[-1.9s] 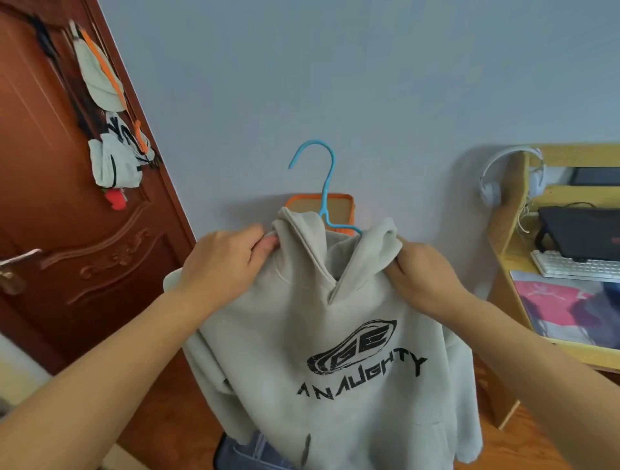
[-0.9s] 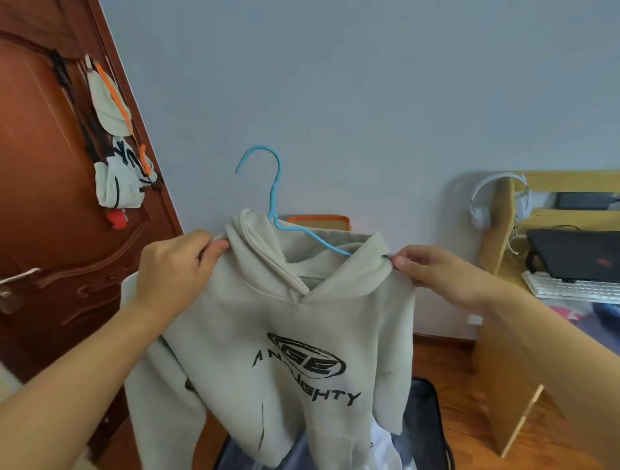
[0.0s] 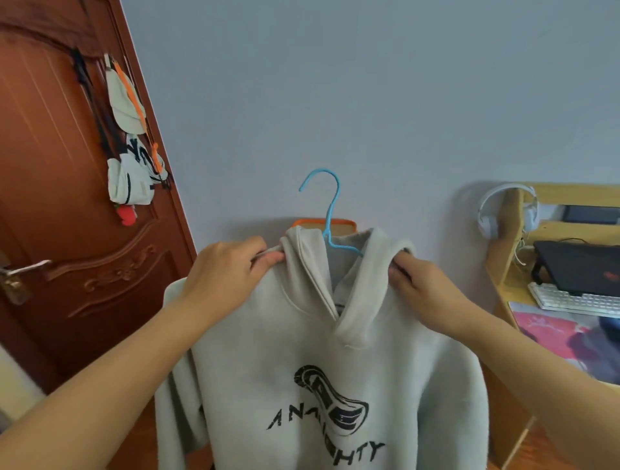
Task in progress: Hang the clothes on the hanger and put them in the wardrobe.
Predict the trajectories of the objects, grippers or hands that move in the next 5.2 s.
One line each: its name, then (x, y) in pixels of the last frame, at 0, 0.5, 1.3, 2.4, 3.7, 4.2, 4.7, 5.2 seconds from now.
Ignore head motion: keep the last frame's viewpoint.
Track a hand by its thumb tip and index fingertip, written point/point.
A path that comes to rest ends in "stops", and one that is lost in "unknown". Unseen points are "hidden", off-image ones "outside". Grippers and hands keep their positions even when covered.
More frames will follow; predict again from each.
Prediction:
light gray hoodie: (327, 383) (326, 384) (245, 380) (1, 408) hidden hidden hidden hidden
blue hanger: (327, 237) (309, 248) (230, 238) outside hidden hidden hidden hidden
left hand: (279, 251)/(251, 262) (240, 306)/(240, 293) (146, 292)/(148, 275) outside unknown
right hand: (388, 268)/(387, 276) (373, 267)/(375, 270) (287, 260)/(304, 259) outside unknown

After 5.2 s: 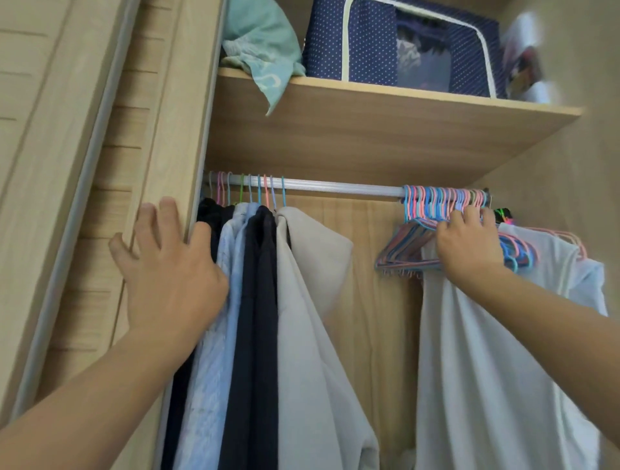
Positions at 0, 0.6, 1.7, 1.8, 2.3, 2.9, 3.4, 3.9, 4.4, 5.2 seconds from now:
right hand: (455, 239)/(454, 234) (427, 234)/(426, 226) unknown

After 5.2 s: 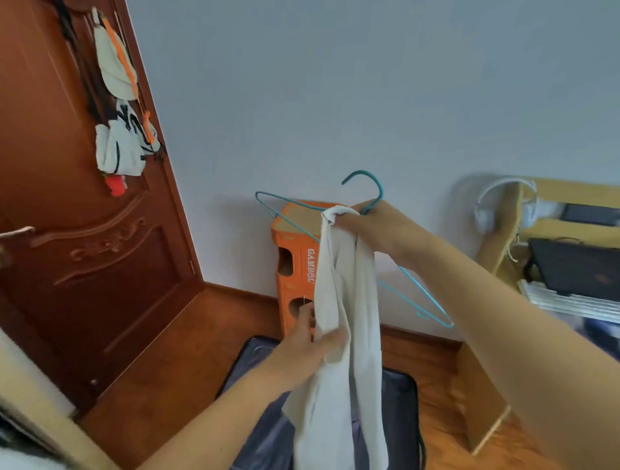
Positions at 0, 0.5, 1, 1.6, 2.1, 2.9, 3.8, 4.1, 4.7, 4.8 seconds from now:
blue hanger: (360, 215) (460, 202) (435, 298) (447, 322) (428, 318) (431, 233) (339, 241) (380, 226) (382, 244) (389, 234)
white sweatshirt: (341, 349) (345, 304) (333, 365) (358, 414) (334, 386) (348, 357) (330, 361) (362, 361) (408, 383) (403, 375)
left hand: (344, 335)/(336, 309) (262, 208)/(259, 206) (288, 292)/(288, 280) (330, 314)/(329, 317) (350, 278)/(341, 296) (396, 225)/(398, 223) (302, 245)/(302, 234) (316, 239)/(312, 218) (345, 259)/(338, 254) (361, 257)/(348, 255)
right hand: (327, 217)/(335, 231) (425, 197)/(444, 211) (409, 289)/(410, 302) (437, 321)/(429, 320) (418, 310)/(423, 333) (430, 307)/(431, 302) (412, 295)/(421, 305) (408, 241)/(414, 255) (416, 248)/(423, 254) (427, 236)/(426, 247)

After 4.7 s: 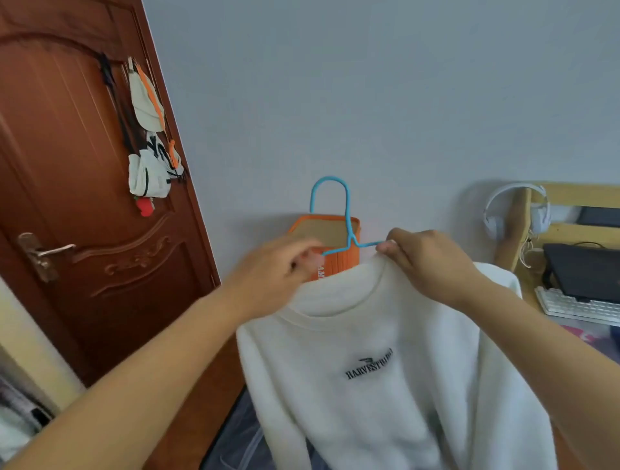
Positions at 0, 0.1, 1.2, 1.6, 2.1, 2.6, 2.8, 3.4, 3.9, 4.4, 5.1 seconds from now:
blue hanger: (351, 241) (355, 232) outside hidden hidden hidden hidden hidden hidden hidden hidden
white sweatshirt: (387, 373) (382, 365) outside outside outside outside outside hidden hidden hidden hidden
left hand: (318, 255)/(317, 253) (332, 253)/(326, 253) outside outside unknown
right hand: (381, 244)/(395, 251) (388, 233)/(396, 245) outside outside unknown

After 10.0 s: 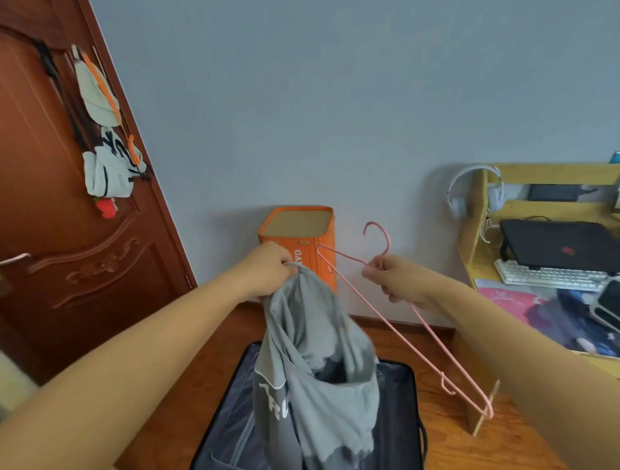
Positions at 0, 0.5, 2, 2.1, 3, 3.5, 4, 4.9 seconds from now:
pink hanger: (378, 267) (366, 276) (243, 249) (239, 230) (231, 239) (281, 229) (351, 197) (233, 249)
two-tone gray shirt: (315, 373) (300, 370) (281, 366) (276, 368) (272, 378) (299, 373) (303, 348) (264, 363)
left hand: (294, 266)/(286, 279) (291, 253)/(285, 275) (212, 254)/(218, 248) (212, 239)/(217, 234) (195, 246)/(204, 235) (253, 239)/(259, 220) (141, 283)/(132, 302) (222, 264)/(222, 259)
right hand: (362, 271)/(366, 279) (362, 268)/(366, 293) (383, 272)/(373, 277) (357, 255)/(348, 242) (379, 267)/(373, 259) (342, 250)/(344, 266) (405, 217)/(407, 228) (337, 238)/(329, 236)

